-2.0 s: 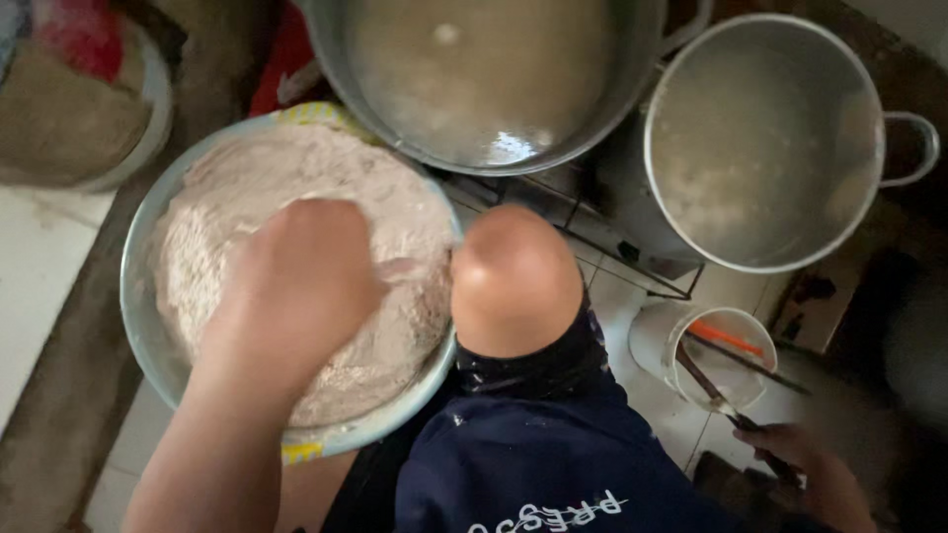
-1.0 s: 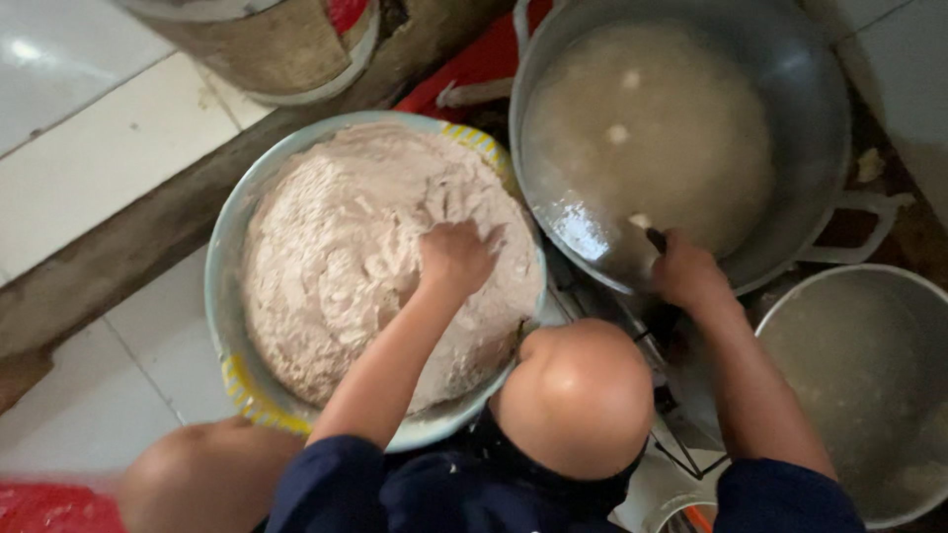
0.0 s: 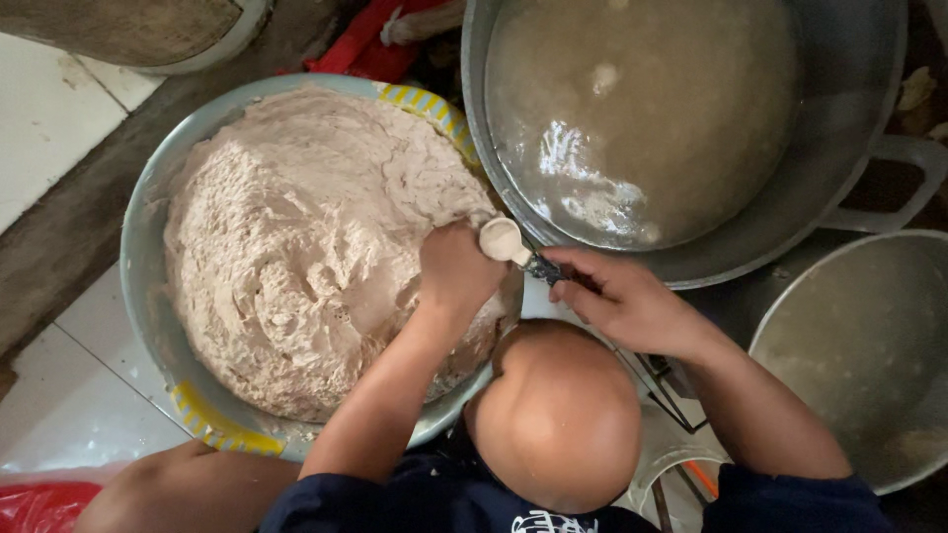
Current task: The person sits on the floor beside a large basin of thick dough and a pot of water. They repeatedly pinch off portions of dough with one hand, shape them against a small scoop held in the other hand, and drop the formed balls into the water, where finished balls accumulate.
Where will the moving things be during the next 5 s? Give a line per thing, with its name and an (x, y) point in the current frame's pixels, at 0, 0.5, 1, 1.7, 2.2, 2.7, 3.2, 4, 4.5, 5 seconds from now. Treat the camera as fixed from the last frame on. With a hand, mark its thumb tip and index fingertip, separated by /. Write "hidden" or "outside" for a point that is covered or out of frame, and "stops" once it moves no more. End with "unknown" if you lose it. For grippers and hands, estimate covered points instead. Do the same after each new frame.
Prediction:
small white scoop with black handle: (527, 258) (588, 220) (552, 247) (534, 256) (635, 186) (607, 204) (638, 205) (523, 249) (617, 209) (524, 245)
left hand: (507, 248)/(492, 234) (512, 232)/(495, 229) (515, 251)/(482, 239) (518, 253)/(508, 241) (480, 238)/(446, 246) (511, 221)/(476, 233) (504, 238)/(462, 243) (509, 240)/(496, 235) (511, 240)/(468, 249) (506, 239)/(494, 227)
right hand: (562, 290)/(545, 255) (609, 257)/(603, 225) (581, 280)/(565, 242) (561, 289)/(549, 251) (646, 222)/(642, 184) (623, 240)/(626, 215) (664, 226)/(662, 205) (552, 279)/(538, 244) (640, 238)/(639, 206) (551, 281)/(541, 240)

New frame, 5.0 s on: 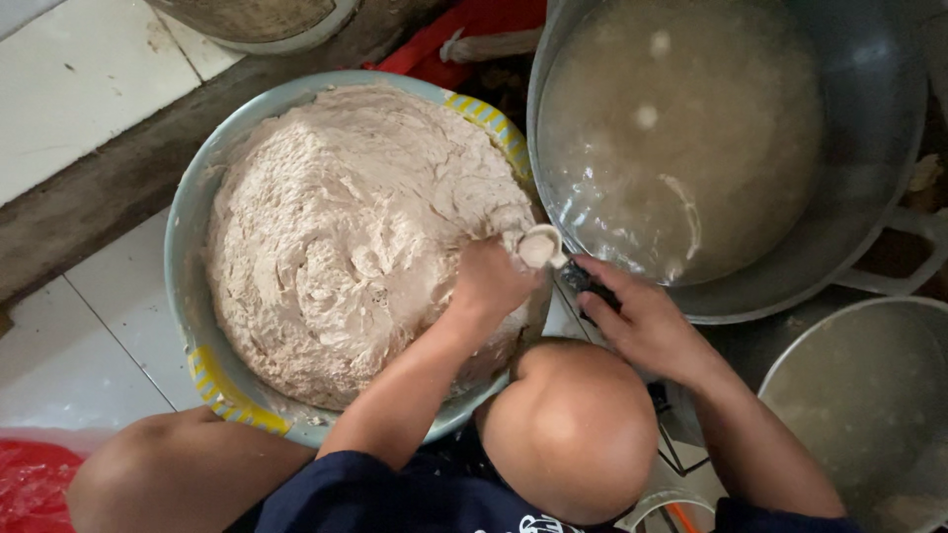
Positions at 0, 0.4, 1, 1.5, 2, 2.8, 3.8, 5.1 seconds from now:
small white scoop with black handle: (561, 262) (628, 248) (562, 272) (634, 173) (656, 145) (596, 208) (606, 179) (556, 262)
left hand: (542, 254)/(532, 241) (544, 265)/(495, 274) (540, 258)/(531, 251) (499, 247)/(446, 263) (530, 229)/(503, 232) (543, 253)/(494, 257) (544, 261)/(490, 264) (532, 263)/(519, 242)
right hand: (583, 300)/(577, 260) (642, 287)/(641, 248) (584, 304)/(574, 264) (626, 195)/(621, 164) (655, 178)/(657, 155) (613, 239)/(606, 211) (625, 208)/(621, 171) (579, 298)/(570, 258)

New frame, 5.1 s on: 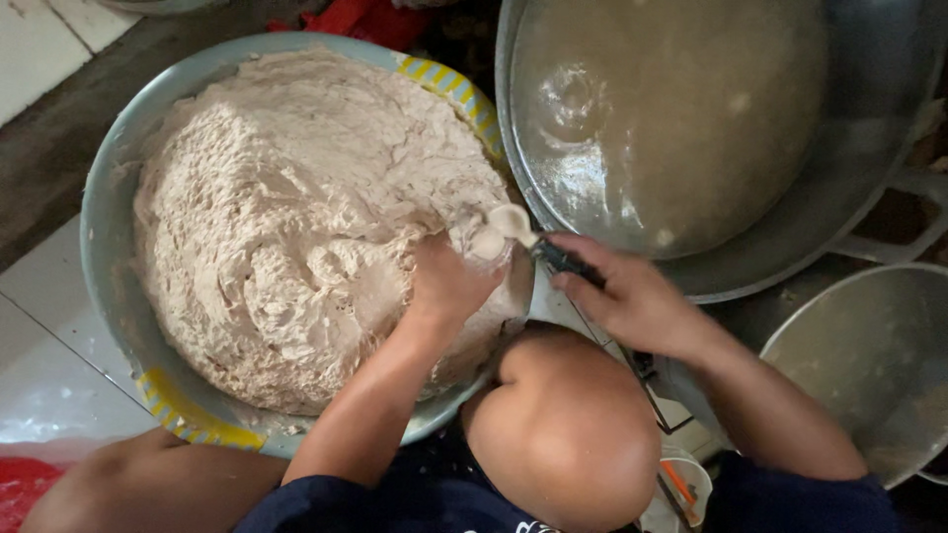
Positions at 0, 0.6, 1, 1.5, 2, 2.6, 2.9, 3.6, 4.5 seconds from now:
small white scoop with black handle: (533, 241) (599, 89) (622, 74) (602, 172) (522, 250) (577, 184) (522, 248) (553, 205) (590, 169)
left hand: (507, 243)/(491, 220) (481, 226)/(440, 246) (537, 213)/(461, 221) (501, 206)/(480, 207) (501, 235)/(481, 221) (508, 219)/(497, 212) (504, 227)/(497, 212) (505, 221)/(488, 213) (509, 227)/(497, 216)
right hand: (560, 281)/(548, 237) (603, 116)/(599, 68) (630, 111)/(635, 62) (620, 217)/(613, 184) (555, 290)/(535, 254) (593, 227)/(582, 199) (552, 283)/(535, 246) (585, 241)/(573, 204) (601, 216)/(593, 181)

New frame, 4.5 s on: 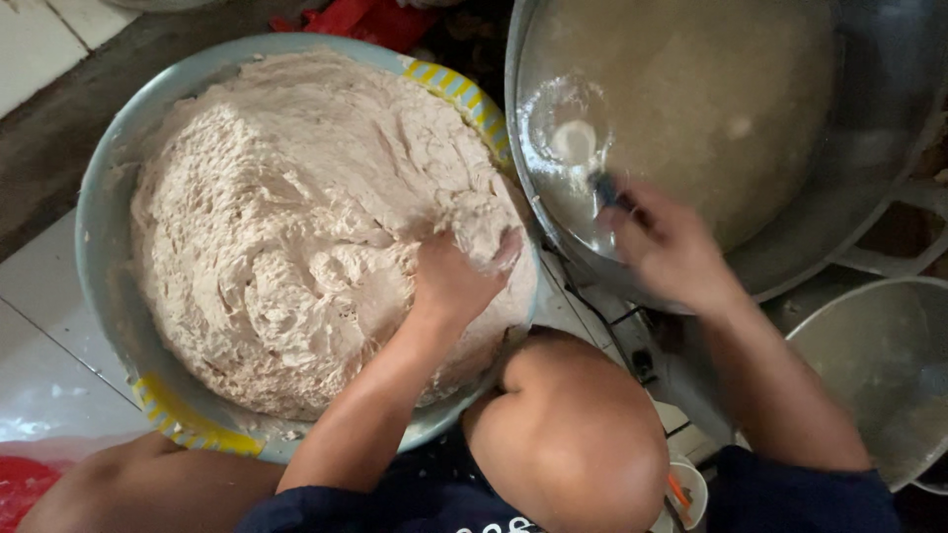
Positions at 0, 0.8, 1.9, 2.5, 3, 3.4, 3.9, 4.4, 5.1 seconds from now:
small white scoop with black handle: (595, 175) (601, 117) hidden (642, 165) (544, 250) (595, 224) (556, 255) (599, 233) (542, 276)
left hand: (514, 232)/(501, 221) (332, 77)/(254, 79) (453, 229)/(397, 277) (487, 190)/(438, 217) (512, 243)/(503, 220) (518, 240)/(475, 227) (522, 242)/(507, 231) (524, 250)/(464, 248) (521, 253)/(507, 242)
right hand: (606, 222)/(598, 186) (609, 161)/(611, 113) (467, 481)/(383, 428) (662, 214)/(661, 161) (579, 294)/(564, 249) (614, 271)/(608, 228) (587, 295)/(576, 256) (617, 279)/(611, 239) (573, 311)/(555, 269)

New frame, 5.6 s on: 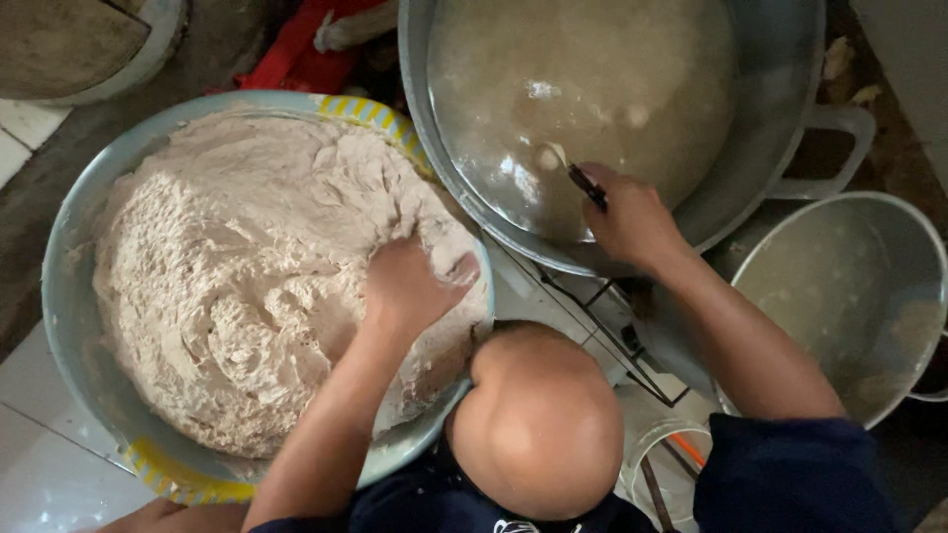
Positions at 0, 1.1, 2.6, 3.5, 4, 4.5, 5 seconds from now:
small white scoop with black handle: (570, 167) (558, 207) (531, 203) (417, 418) (586, 181) (539, 260) (501, 303)
left hand: (472, 258)/(431, 265) (482, 252)/(443, 254) (354, 354)/(319, 331) (169, 248)/(197, 175) (474, 290)/(423, 296) (468, 276)/(447, 265) (476, 289)/(448, 287)
right hand: (587, 205)/(584, 167) (579, 238)/(571, 199) (538, 242)/(537, 213) (443, 438)/(424, 412) (602, 219)/(604, 183) (572, 291)/(558, 265) (531, 323)/(505, 294)

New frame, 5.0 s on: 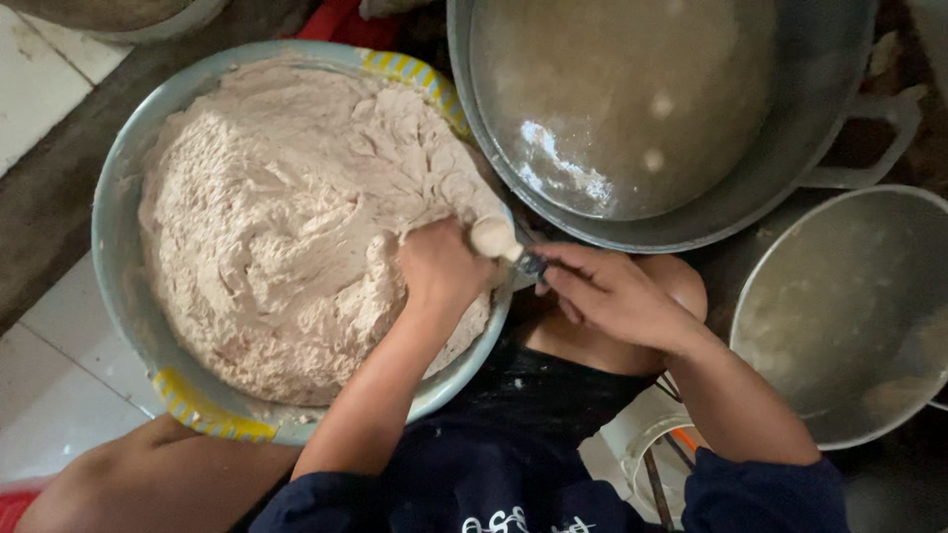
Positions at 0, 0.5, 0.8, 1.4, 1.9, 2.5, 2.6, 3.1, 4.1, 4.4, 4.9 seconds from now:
small white scoop with black handle: (520, 258) (552, 227) (514, 261) (590, 187) (518, 251) (587, 139) (595, 137) (533, 230) (528, 248) (562, 225) (545, 240)
left hand: (496, 246)/(468, 244) (497, 236)/(475, 223) (502, 250)/(483, 236) (498, 232)/(469, 233) (494, 246)/(454, 243) (493, 233)/(448, 232) (504, 223)/(456, 231) (506, 233)/(487, 207) (510, 241)/(498, 231) (520, 243)/(491, 249) (511, 245)/(495, 229)
right hand: (549, 277)/(525, 250) (581, 256)/(565, 223) (544, 292)/(526, 257) (604, 219)/(604, 182) (542, 277)/(520, 245) (606, 169)/(607, 143) (610, 167)/(612, 143) (556, 269)/(544, 230) (553, 281)/(542, 236) (587, 264)/(572, 222) (574, 280)/(564, 234)

